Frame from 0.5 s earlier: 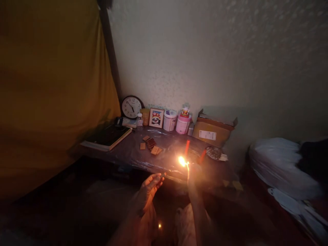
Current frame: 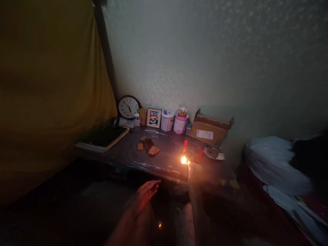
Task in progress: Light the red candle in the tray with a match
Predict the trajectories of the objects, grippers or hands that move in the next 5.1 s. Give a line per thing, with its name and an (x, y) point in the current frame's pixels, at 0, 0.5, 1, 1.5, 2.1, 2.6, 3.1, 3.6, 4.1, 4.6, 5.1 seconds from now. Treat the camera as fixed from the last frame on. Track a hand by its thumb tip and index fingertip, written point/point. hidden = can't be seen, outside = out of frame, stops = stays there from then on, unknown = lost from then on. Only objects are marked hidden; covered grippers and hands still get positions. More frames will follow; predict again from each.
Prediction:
matchstick: (187, 163) (187, 161) (187, 160) (188, 159) (188, 157) (189, 154) (190, 151) (191, 147) (191, 143) (192, 140) (191, 140)
left hand: (153, 185)/(157, 182) (151, 187)/(157, 185) (150, 188)/(155, 185) stops
right hand: (191, 165)/(194, 160) (191, 161)/(190, 160) (192, 160)/(189, 160) (191, 160)/(190, 159) (191, 159)/(192, 159) (192, 156)/(193, 156) (193, 153)/(194, 153) (195, 147)/(195, 148) (195, 143)/(195, 145) (196, 141)/(196, 142) (195, 141)/(194, 142)

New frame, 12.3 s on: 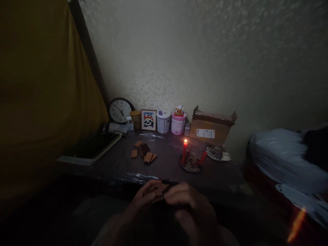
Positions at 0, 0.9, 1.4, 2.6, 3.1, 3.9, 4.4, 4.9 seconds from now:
brown matchbook: (164, 190) (168, 185) stops
left hand: (155, 194)/(160, 183) (166, 190)/(166, 178) (167, 189)/(166, 177) (166, 187)/(167, 179) stops

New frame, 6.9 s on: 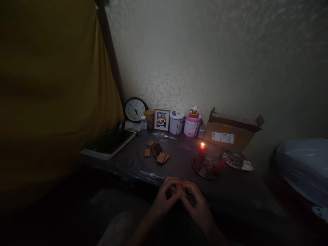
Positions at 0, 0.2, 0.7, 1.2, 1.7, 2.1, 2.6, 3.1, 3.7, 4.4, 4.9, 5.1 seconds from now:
left hand: (180, 193)/(182, 185) (180, 193)/(182, 185) (181, 193)/(182, 186) (181, 193)/(182, 185) (180, 193)/(182, 185) (179, 189)/(179, 178) (175, 182)/(181, 181) (175, 183)/(184, 184) stops

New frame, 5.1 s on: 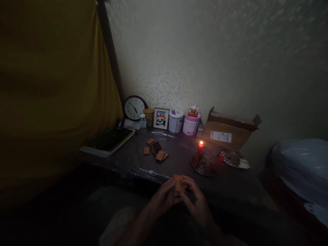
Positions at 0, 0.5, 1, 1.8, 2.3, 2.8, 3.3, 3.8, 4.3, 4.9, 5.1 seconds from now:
brown matchbook: (179, 184) (179, 183) (179, 183) (178, 182) (178, 182) (178, 180) (178, 180) (176, 180) (183, 191) (183, 195) (181, 195)
left hand: (174, 180)/(183, 180) (175, 180)/(183, 179) (175, 180)/(183, 178) (175, 180)/(183, 179) (174, 179)/(182, 179) (173, 179)/(180, 175) (174, 179)/(181, 176) (172, 178)/(178, 175) (178, 184)/(187, 185) (179, 188)/(187, 185) (179, 189)/(185, 184)
right hand: (182, 191)/(181, 183) (182, 191)/(181, 183) (182, 190)/(181, 183) (181, 190)/(181, 181) (181, 189)/(181, 181) (180, 188)/(180, 177) (179, 187)/(181, 174) (178, 187)/(181, 172) (188, 181)/(187, 182) (190, 183)/(190, 184) (189, 186)/(188, 188)

